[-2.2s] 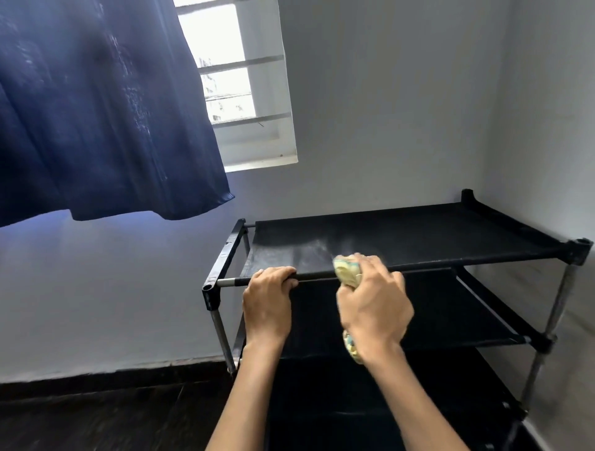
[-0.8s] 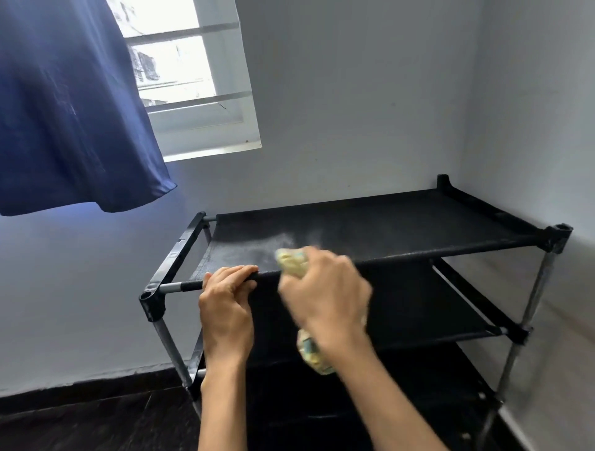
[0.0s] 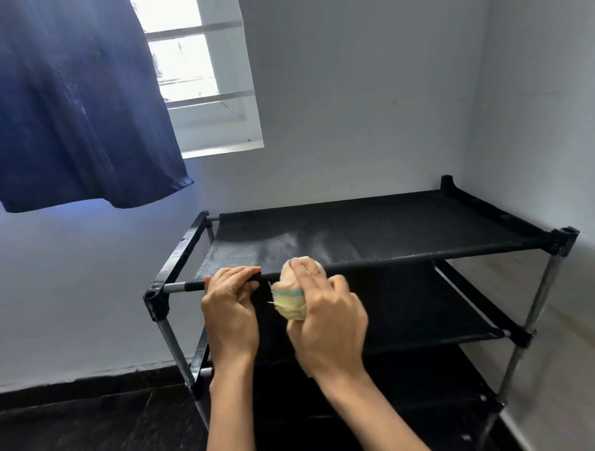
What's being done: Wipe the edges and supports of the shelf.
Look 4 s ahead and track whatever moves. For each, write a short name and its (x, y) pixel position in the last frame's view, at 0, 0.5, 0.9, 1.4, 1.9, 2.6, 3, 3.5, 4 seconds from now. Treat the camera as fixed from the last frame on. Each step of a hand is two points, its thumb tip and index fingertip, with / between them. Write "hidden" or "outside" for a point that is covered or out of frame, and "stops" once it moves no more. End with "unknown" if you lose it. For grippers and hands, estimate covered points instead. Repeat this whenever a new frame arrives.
yellow patterned cleaning cloth: (291, 294) (319, 292) (392, 283) (399, 280) (392, 239) (391, 291) (341, 306) (360, 310) (363, 313)
left hand: (248, 283)/(259, 267) (252, 281)/(260, 266) (282, 281)/(276, 260) (315, 267)/(319, 255) stops
right hand: (298, 307)/(292, 262) (323, 314)/(318, 259) (389, 290)/(394, 245) (390, 279)/(396, 238) (346, 288)/(359, 211) (394, 271)/(408, 232) (340, 294)/(334, 246) (363, 279)/(357, 246) (368, 280)/(359, 246)

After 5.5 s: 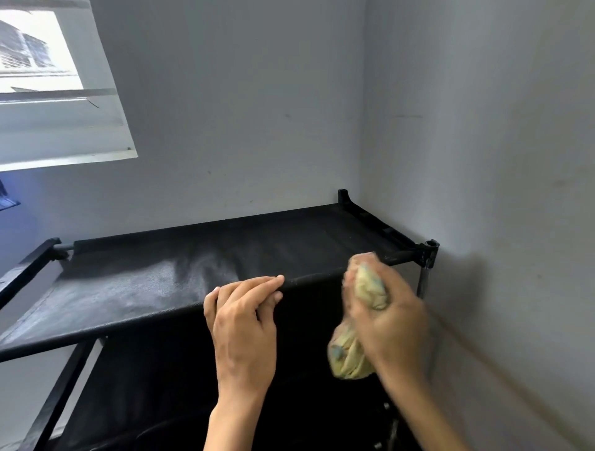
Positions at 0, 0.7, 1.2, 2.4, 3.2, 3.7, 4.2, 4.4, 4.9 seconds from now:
yellow patterned cleaning cloth: (355, 321) (355, 322) (384, 309) (322, 331) (289, 354) (305, 435) outside outside outside
left hand: (279, 291)/(284, 277) (266, 295)/(281, 278) (267, 300)/(280, 279) (272, 294)/(281, 278) (272, 297)/(280, 281) (127, 409)/(143, 391) outside/(49, 445) outside/(51, 443) outside
right hand: (347, 279)/(358, 258) (334, 261)/(344, 250) (384, 265)/(389, 248) (315, 267)/(324, 259) (274, 279)/(279, 266) (308, 377)/(302, 354) outside outside outside

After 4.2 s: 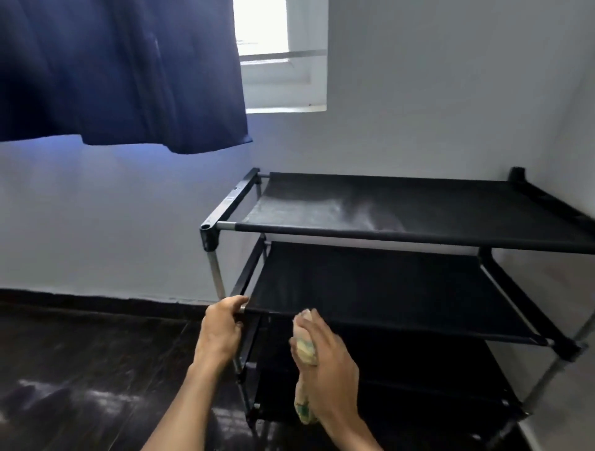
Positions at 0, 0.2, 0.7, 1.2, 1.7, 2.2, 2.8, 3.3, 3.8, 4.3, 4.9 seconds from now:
yellow patterned cleaning cloth: (305, 353) (254, 330) (245, 322) (282, 363) (279, 314) (286, 323) (279, 331) (303, 324) (325, 334) (311, 346) (300, 355)
left hand: (232, 328)/(247, 298) (236, 318)/(248, 298) (236, 302)/(239, 297) (236, 303)/(239, 296) (246, 304)/(237, 293) (248, 304)/(238, 291) (239, 307)/(235, 292) (246, 303)/(240, 294) (245, 305)/(256, 301) (240, 305)/(255, 300) (239, 306)/(255, 301)
right hand: (292, 341)/(293, 318) (250, 344)/(250, 312) (237, 336)/(240, 318) (290, 316)/(283, 312) (247, 296)/(261, 288) (252, 297)/(263, 294) (249, 300)/(258, 295) (307, 330)/(298, 308) (322, 337)/(331, 309) (311, 324)/(315, 307) (302, 326)/(311, 308)

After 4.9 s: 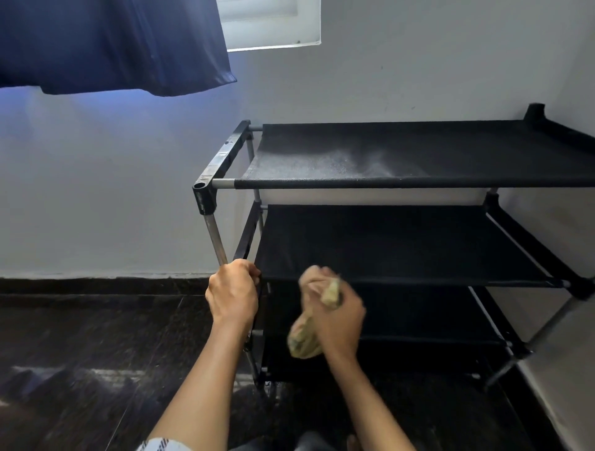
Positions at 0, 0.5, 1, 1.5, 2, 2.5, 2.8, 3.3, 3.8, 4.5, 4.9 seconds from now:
yellow patterned cleaning cloth: (311, 318) (264, 314) (345, 321) (308, 304) (383, 297) (365, 270) (356, 279) (330, 304) (431, 302) (452, 309) (427, 297)
left hand: (241, 273)/(257, 267) (244, 271)/(258, 267) (258, 271)/(259, 269) (244, 274)/(260, 272) (282, 276)/(283, 269) (312, 280)/(316, 270) (309, 279)/(315, 271) (305, 276)/(317, 272) (309, 278)/(318, 269) (312, 279)/(310, 271) (411, 283)/(403, 270)
right hand: (311, 289)/(319, 269) (261, 292)/(263, 269) (351, 275)/(354, 271) (305, 294)/(303, 272) (394, 261)/(432, 258) (335, 279)/(371, 251) (346, 289)/(359, 258) (332, 262)/(343, 269) (444, 268)/(451, 276) (461, 278)/(466, 276) (415, 279)/(445, 269)

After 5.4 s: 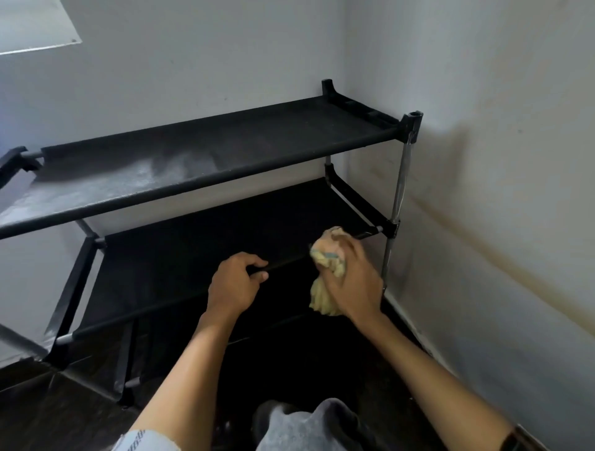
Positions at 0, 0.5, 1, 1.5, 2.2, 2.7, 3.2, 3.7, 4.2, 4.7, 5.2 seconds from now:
yellow patterned cleaning cloth: (327, 268) (329, 269) (358, 259) (358, 263) (346, 273) (354, 270) (342, 276) (281, 295) (377, 353) (231, 368) (178, 380)
left hand: (265, 270)/(267, 260) (263, 269)/(267, 260) (262, 268)/(266, 259) (264, 270)/(267, 259) (263, 269)/(267, 260) (266, 270)/(270, 260) (265, 270)/(269, 262) (259, 274)/(270, 271) (140, 342)/(151, 323) (112, 441)/(122, 418) (141, 383)/(151, 364)
right hand: (316, 261)/(333, 238) (320, 262)/(331, 233) (350, 255)/(364, 222) (348, 259)/(363, 227) (342, 266)/(355, 233) (351, 259)/(362, 229) (342, 250)/(345, 230) (269, 275)/(273, 251) (375, 311)/(385, 292) (221, 403)/(230, 364) (186, 394)/(184, 362)

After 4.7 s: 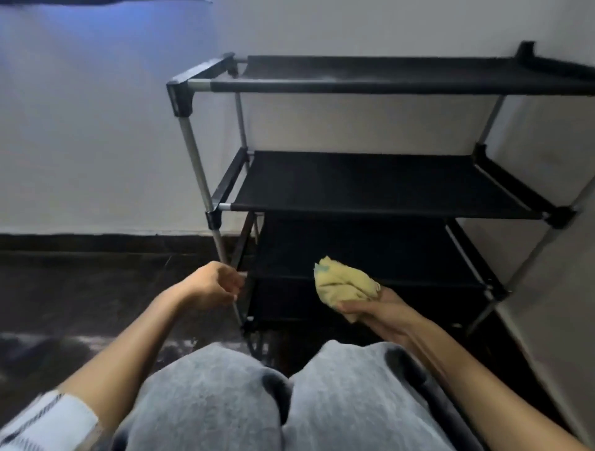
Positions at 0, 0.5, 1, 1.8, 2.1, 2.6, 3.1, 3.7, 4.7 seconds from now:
yellow patterned cleaning cloth: (343, 286) (277, 288) (312, 293) (254, 271) (338, 294) (282, 263) (332, 298) (356, 302) (338, 292)
left hand: (230, 302)/(238, 290) (249, 276)/(258, 267) (251, 269)/(256, 265) (240, 271)/(248, 274) (248, 271)/(255, 266) stops
right hand: (334, 307)/(337, 287) (279, 303)/(285, 276) (316, 306)/(313, 283) (260, 284)/(260, 272) (335, 274)/(342, 268) (264, 280)/(258, 272) (320, 280)/(328, 271) (352, 277)/(350, 274) (329, 295)/(335, 272)

